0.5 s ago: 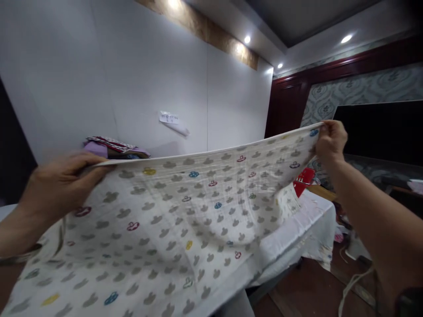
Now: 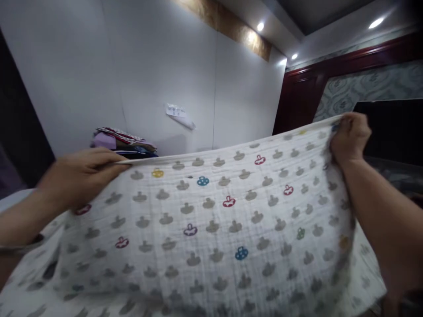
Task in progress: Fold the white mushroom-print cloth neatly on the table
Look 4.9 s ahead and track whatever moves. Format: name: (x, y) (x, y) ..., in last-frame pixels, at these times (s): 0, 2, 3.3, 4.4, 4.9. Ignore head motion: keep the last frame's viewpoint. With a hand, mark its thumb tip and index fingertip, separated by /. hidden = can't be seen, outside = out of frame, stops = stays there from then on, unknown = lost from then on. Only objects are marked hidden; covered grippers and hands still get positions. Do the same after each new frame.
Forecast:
white mushroom-print cloth: (192, 238) (205, 220) (208, 218) (181, 238) (198, 239)

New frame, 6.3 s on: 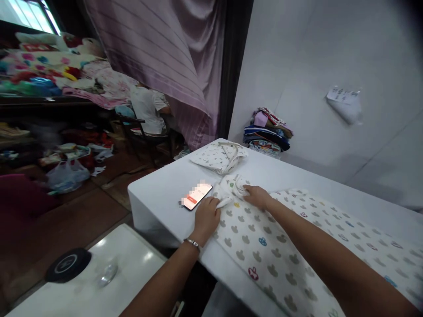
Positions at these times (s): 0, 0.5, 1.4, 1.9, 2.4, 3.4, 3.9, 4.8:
white mushroom-print cloth: (297, 251) (291, 251) (296, 252) (291, 241) (295, 259) (336, 268) (325, 271) (303, 251)
left hand: (217, 208)/(220, 204) (216, 208)/(219, 206) (213, 199)/(216, 198) (196, 212)/(202, 206) (186, 248)/(195, 239) (215, 226)/(211, 219) (210, 232)/(209, 234) (202, 231)/(202, 236)
right hand: (245, 198)/(243, 188) (246, 190)/(245, 192) (248, 183)/(248, 177) (260, 172)/(260, 173) (275, 192)/(272, 190) (281, 202)/(275, 194) (280, 189)/(275, 186) (262, 161)/(261, 161)

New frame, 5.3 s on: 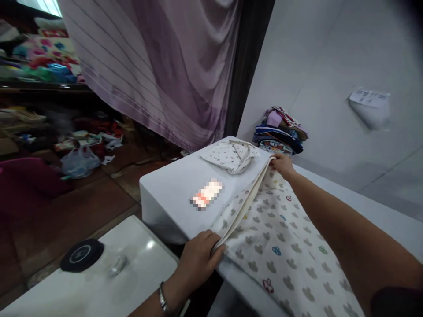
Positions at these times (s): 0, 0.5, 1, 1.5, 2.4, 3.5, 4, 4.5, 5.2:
white mushroom-print cloth: (304, 251) (293, 246) (292, 242) (291, 240) (319, 265) (319, 264) (300, 240) (280, 228) (265, 222)
smartphone with lit screen: (207, 195) (208, 194) (209, 193) (185, 181) stops
left hand: (223, 248)/(221, 248) (213, 204)/(202, 186) (210, 199)/(201, 184) (188, 187)/(179, 174) (231, 230)/(225, 228) (231, 234)/(229, 233) (207, 200)/(207, 200) (197, 198)/(198, 198) (201, 195)/(196, 203)
right hand: (271, 162)/(268, 159) (282, 189)/(279, 184) (277, 193)/(274, 190) (276, 193)/(273, 190) (281, 172)/(275, 168) (284, 175)/(278, 173) (277, 163)/(274, 161) (254, 153)/(251, 150) (246, 161)/(243, 157)

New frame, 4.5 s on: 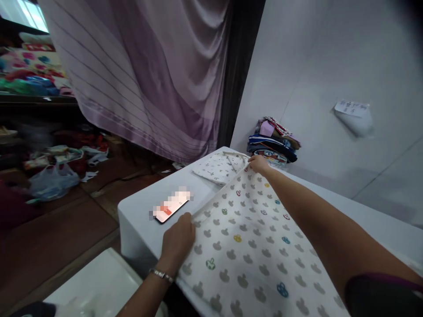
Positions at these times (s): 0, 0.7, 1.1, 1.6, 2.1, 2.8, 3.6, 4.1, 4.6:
white mushroom-print cloth: (288, 255) (269, 248) (273, 252) (274, 251) (274, 250) (275, 250) (275, 251) (265, 245) (268, 246)
left hand: (189, 224)/(190, 223) (193, 219)/(188, 230) (194, 220)/(190, 227) (190, 218)/(189, 228) (190, 217)/(189, 227) (191, 217)/(190, 227) (205, 204)/(202, 210) (197, 199)/(197, 203) (197, 199)/(195, 204)
right hand: (250, 166)/(247, 163) (242, 174)/(239, 170) (234, 177)/(230, 176) (239, 178)/(235, 178) (238, 183)/(234, 180) (238, 179)/(234, 178) (244, 181)/(239, 179) (239, 176)/(235, 174) unknown

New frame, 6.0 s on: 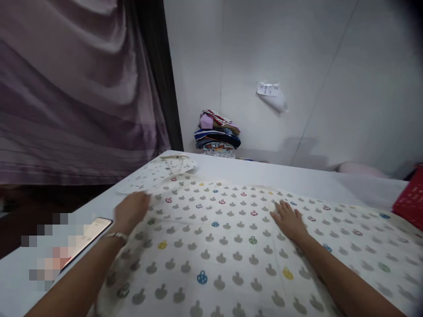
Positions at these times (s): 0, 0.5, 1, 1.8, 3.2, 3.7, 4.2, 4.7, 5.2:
white mushroom-print cloth: (258, 247) (261, 236) (259, 235) (256, 236) (257, 237) (256, 237) (263, 231) (256, 232) (239, 231)
left hand: (151, 196)/(148, 205) (214, 181)/(215, 182) (213, 184)/(214, 186) (217, 180)/(215, 182) (214, 176)/(214, 176) (216, 177)/(219, 174) (225, 183)/(225, 177) (224, 196)/(225, 188) (166, 179)/(162, 178)
right hand: (273, 214)/(275, 204) (272, 212)/(275, 203) (272, 213)/(274, 203) (276, 188)/(273, 186) (273, 184)/(273, 185) (272, 184)/(273, 186) (288, 193)/(290, 186) (292, 206)/(292, 198) (238, 223)/(238, 207)

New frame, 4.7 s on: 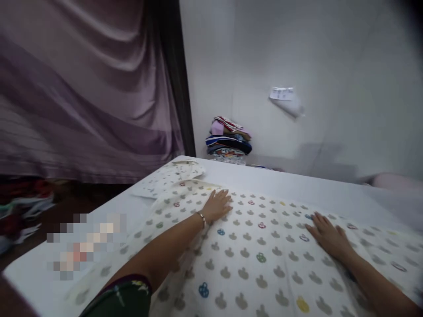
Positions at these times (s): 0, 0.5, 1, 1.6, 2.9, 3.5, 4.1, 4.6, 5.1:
white mushroom-print cloth: (264, 251) (244, 249) (249, 242) (248, 236) (238, 282) (245, 284) (245, 277) (248, 258) (225, 255)
left hand: (231, 206)/(232, 197) (173, 184)/(171, 183) (182, 179)/(180, 185) (184, 179)/(182, 184) (81, 290)/(83, 283) (75, 292)/(73, 292) (117, 238)/(115, 246) (155, 205)/(156, 211) (158, 211)/(161, 209)
right hand: (309, 225)/(310, 215) (244, 239)/(244, 220) (194, 226)/(200, 211) (193, 228)/(200, 213) outside outside outside (196, 285)/(201, 258) (185, 203)/(185, 203)

